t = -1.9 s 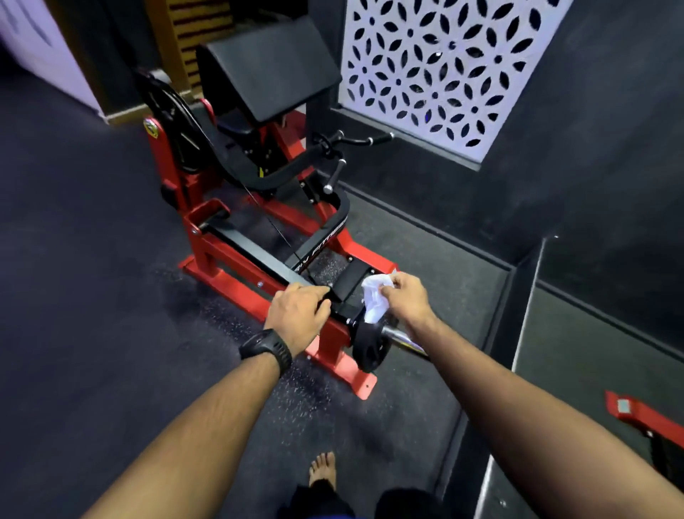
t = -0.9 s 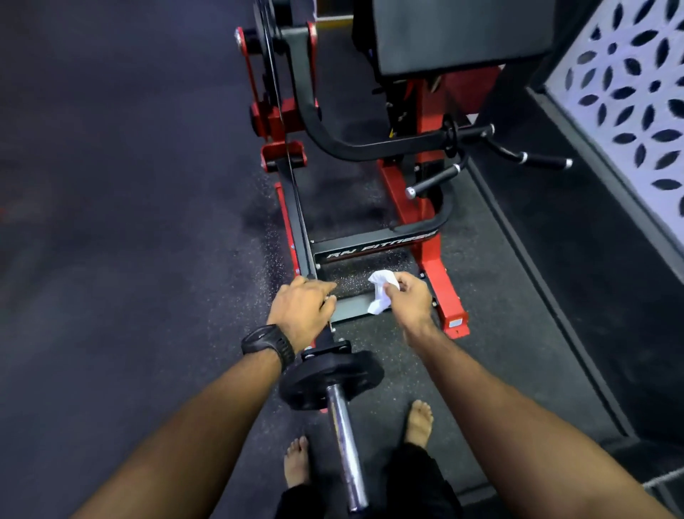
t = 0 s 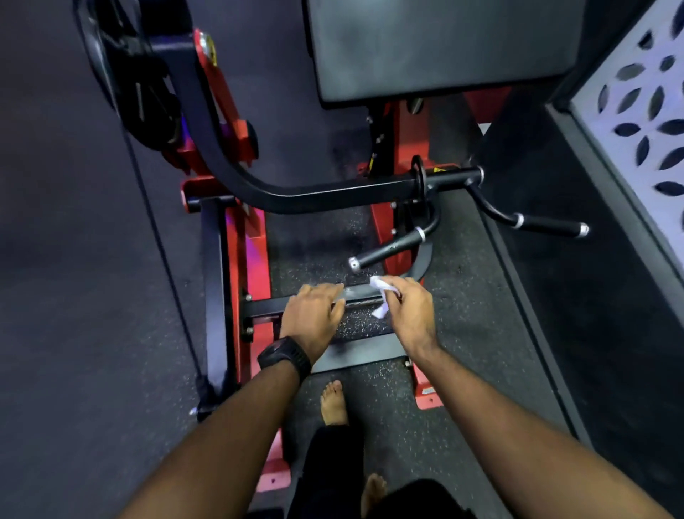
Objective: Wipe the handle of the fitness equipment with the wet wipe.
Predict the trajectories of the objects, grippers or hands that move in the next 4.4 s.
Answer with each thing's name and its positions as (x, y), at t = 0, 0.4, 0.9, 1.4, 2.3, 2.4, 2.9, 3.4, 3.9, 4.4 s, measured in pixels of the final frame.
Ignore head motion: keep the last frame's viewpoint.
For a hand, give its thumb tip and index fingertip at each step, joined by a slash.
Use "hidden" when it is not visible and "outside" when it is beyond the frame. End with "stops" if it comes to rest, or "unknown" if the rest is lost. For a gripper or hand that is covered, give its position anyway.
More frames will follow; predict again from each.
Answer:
white wet wipe: (382, 294) (370, 247) (409, 230) (381, 242) (384, 260) (371, 265) (398, 244) (369, 244) (380, 241) (394, 232)
left hand: (341, 296)/(340, 282) (355, 271)/(350, 261) stops
right hand: (388, 290)/(378, 276) (370, 269)/(360, 259) (400, 262)/(395, 238) (391, 257)/(384, 242) (374, 263)/(379, 259) (375, 262)/(380, 257) (395, 250)/(394, 246) (371, 259)/(364, 249) (385, 249)/(376, 239) (399, 248)/(390, 238)

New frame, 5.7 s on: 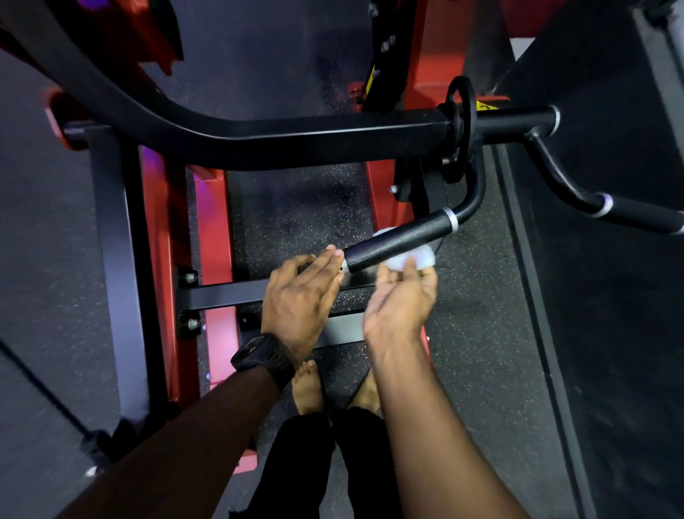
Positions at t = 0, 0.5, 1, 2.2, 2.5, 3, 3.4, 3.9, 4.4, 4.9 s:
white wet wipe: (409, 256) (361, 282) (547, 243) (662, 204) (679, 200) outside (653, 225) (635, 222) (642, 187) (647, 193)
left hand: (337, 273)/(335, 249) (342, 275)/(341, 255) (500, 242)/(488, 230) (599, 207)/(593, 192) (598, 206)/(590, 194) (599, 207)/(593, 195) (601, 207)/(593, 194) (600, 204)/(593, 193) (590, 204)/(585, 187) (590, 201)/(591, 187)
right hand: (394, 261)/(402, 254) (373, 280)/(374, 273) (555, 244)/(550, 229) (650, 218)/(646, 202) (662, 205)/(651, 196) (670, 216)/(670, 203) (646, 226)/(650, 217) (631, 218)/(638, 219) (639, 204)/(629, 191) (645, 209)/(622, 192)

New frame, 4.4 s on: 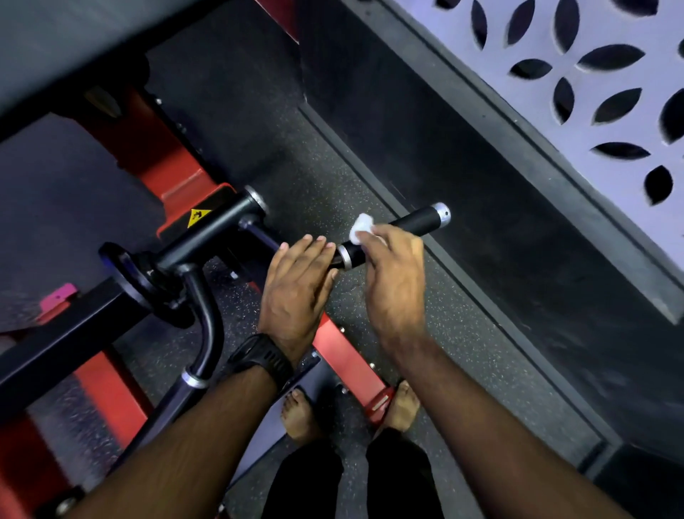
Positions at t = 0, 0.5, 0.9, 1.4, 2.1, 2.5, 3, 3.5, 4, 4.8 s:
white wet wipe: (362, 228) (377, 224) (347, 239) (402, 213) (404, 248) (399, 251) (349, 271) (287, 285) outside hidden
left hand: (330, 267)/(327, 243) (329, 265)/(330, 243) (327, 261)/(323, 240) (328, 262)/(329, 241) (331, 268)/(335, 243) (329, 270)/(333, 244) (314, 295)/(323, 267) (196, 333)/(202, 292) unknown
right hand: (366, 248)/(357, 233) (384, 240)/(357, 234) (382, 235)/(358, 233) (419, 222)/(406, 215) (396, 253)/(396, 246) (394, 254)/(398, 244) (349, 272)/(352, 269) (288, 264)/(277, 300) unknown

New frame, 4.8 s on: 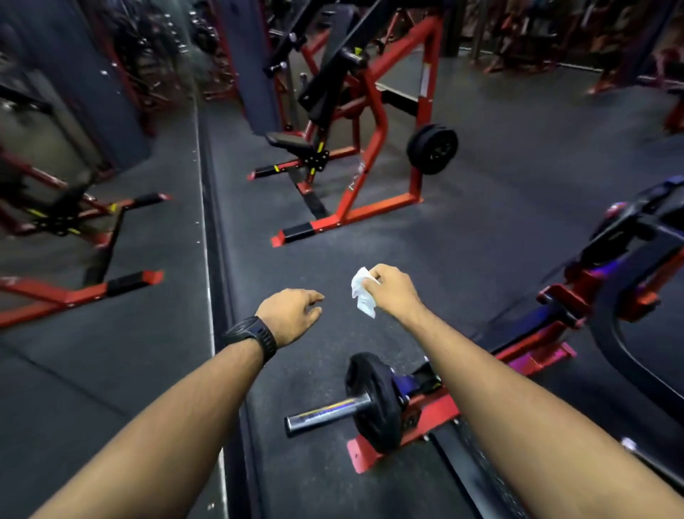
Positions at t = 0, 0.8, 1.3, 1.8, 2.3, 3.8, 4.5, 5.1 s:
white wet wipe: (364, 291) (345, 223) (321, 184) (290, 138) (259, 112) (217, 59) (242, 52) (268, 43)
left hand: (321, 304)/(324, 291) (312, 216)/(317, 215) (300, 180)/(306, 180) (267, 137)/(272, 137) (239, 113)/(241, 113) (205, 62)/(207, 63) (229, 49)/(232, 49) (263, 42)/(266, 43)
right hand: (368, 281)/(369, 288) (353, 219)/(350, 220) (326, 180)/(324, 181) (294, 135)/(292, 135) (259, 106)/(259, 110) (220, 58)/(218, 59) (243, 49)/(243, 51) (270, 42)/(267, 42)

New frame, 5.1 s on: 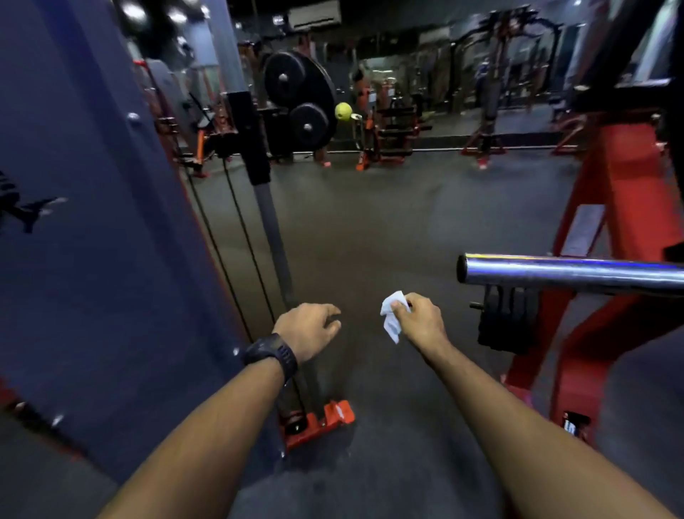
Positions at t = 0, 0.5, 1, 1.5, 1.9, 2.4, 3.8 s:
white wet wipe: (393, 315) (402, 240) (410, 206) (350, 183) (296, 186) (285, 170) (252, 154)
left hand: (339, 314)/(340, 304) (373, 236)/(377, 234) (384, 206)/(385, 205) (333, 189)/(329, 190) (286, 194)/(280, 196) (295, 180)/(287, 184) (265, 167)/(255, 148)
right hand: (397, 304)/(395, 313) (410, 238)/(404, 240) (408, 203)/(406, 207) (349, 180)/(353, 183) (295, 184)/(300, 186) (280, 166)/(284, 169) (262, 159)/(248, 157)

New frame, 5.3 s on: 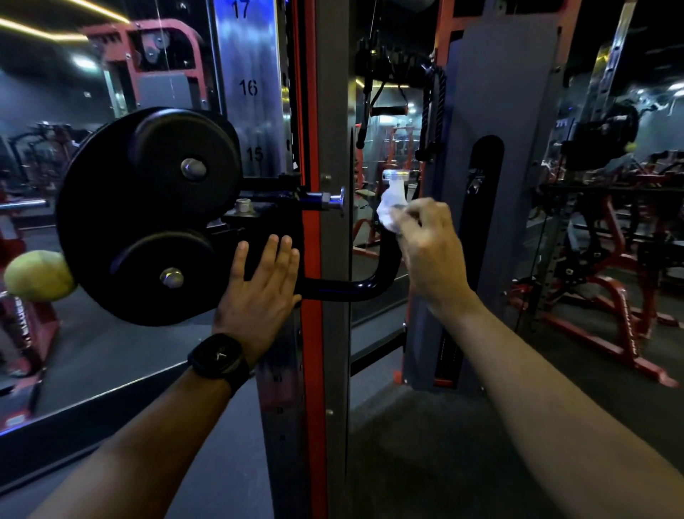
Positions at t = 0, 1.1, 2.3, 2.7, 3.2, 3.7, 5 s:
white wet wipe: (391, 205) (406, 202) (326, 300) (310, 270) (344, 271) (371, 238) (341, 271)
left hand: (293, 289)/(287, 243) (293, 291)/(287, 245) (292, 298)/(290, 253) (288, 298)/(288, 257) stops
right hand: (400, 235)/(397, 216) (404, 225)/(396, 215) (322, 307)/(316, 307) (319, 304)/(316, 283) (358, 282)/(348, 267) (380, 250)/(381, 241) (335, 285)/(328, 269)

